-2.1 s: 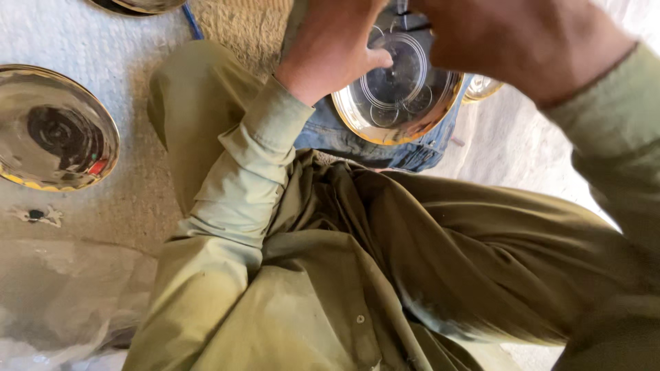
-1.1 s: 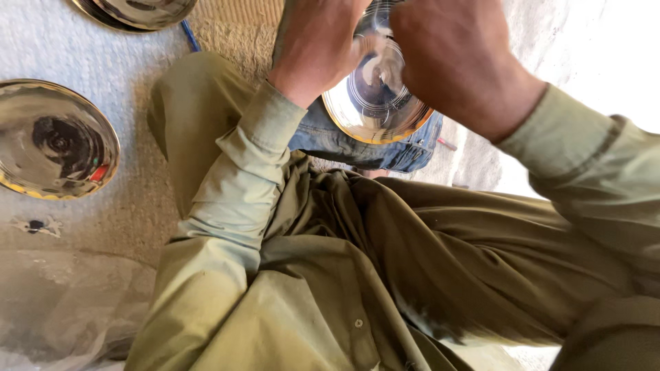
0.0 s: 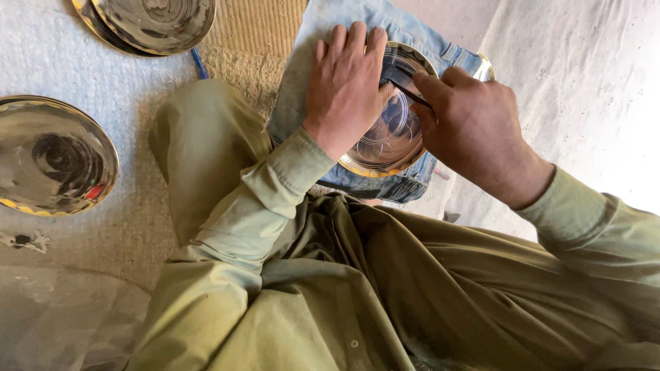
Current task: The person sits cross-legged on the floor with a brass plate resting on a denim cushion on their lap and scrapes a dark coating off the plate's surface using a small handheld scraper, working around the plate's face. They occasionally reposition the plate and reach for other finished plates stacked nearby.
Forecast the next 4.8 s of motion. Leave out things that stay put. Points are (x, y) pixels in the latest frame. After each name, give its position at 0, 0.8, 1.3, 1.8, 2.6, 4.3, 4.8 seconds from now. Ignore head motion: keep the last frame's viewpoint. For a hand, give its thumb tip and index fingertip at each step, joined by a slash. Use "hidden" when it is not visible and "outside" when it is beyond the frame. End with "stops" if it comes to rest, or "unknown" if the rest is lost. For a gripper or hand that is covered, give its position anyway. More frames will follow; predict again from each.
gold-rimmed steel plate: (379, 109) (381, 109) (383, 109) (382, 108) outside outside outside
two-pronged metal scribing tool: (412, 91) (406, 81) (401, 75) (400, 80) hidden (536, 107) (500, 113)
left hand: (394, 88)/(375, 33) (376, 104)/(386, 37) (380, 102)/(384, 34) (377, 100)/(384, 30) outside unknown
right hand: (413, 109)/(416, 80) (415, 79)/(405, 81) (414, 87)/(431, 76) (408, 80)/(429, 80) (507, 63)/(514, 38) (515, 104)/(518, 111) (482, 111)/(492, 120)

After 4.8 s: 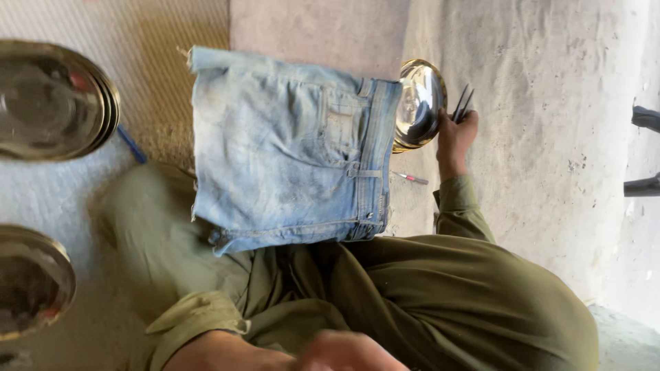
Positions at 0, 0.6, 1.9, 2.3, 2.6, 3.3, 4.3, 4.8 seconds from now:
gold-rimmed steel plate: (415, 103) (448, 142) (307, 186) (280, 185) (283, 171) (267, 182) (299, 167) (300, 170)
two-pronged metal scribing tool: (462, 106) (509, 103) (417, 130) (358, 140) (351, 131) (344, 120) (340, 118) (342, 113)
right hand: (443, 107)/(456, 115) (491, 107)/(501, 110) (416, 158)/(419, 119) (360, 159)/(350, 132) (359, 154)/(353, 122) (357, 131)/(343, 118) (362, 129)/(376, 136) (350, 115)/(363, 116)

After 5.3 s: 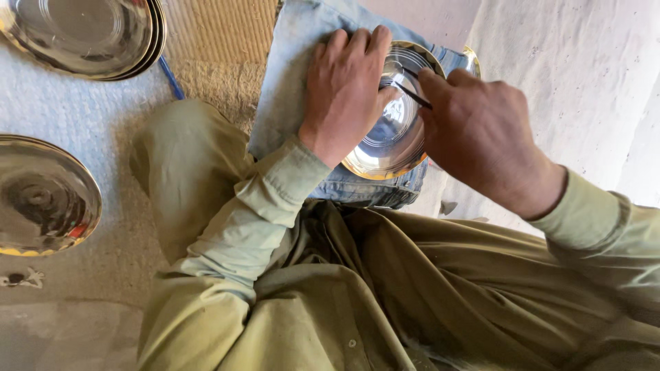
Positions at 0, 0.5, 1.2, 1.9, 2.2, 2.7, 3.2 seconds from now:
two-pronged metal scribing tool: (416, 90) (412, 92) (404, 70) (402, 85) (401, 78) (433, 93) (413, 94)
left hand: (396, 91)/(381, 39) (392, 88)/(382, 32) (391, 96)/(380, 49) (390, 96)/(380, 47) (389, 95)/(379, 47) (350, 62)/(336, 62) (389, 93)/(372, 34)
right hand: (421, 109)/(426, 79) (415, 116)/(423, 75) (427, 86)/(405, 65) (405, 100)/(426, 107) (411, 80)/(425, 88) (426, 109)/(429, 83) (414, 109)/(415, 78)

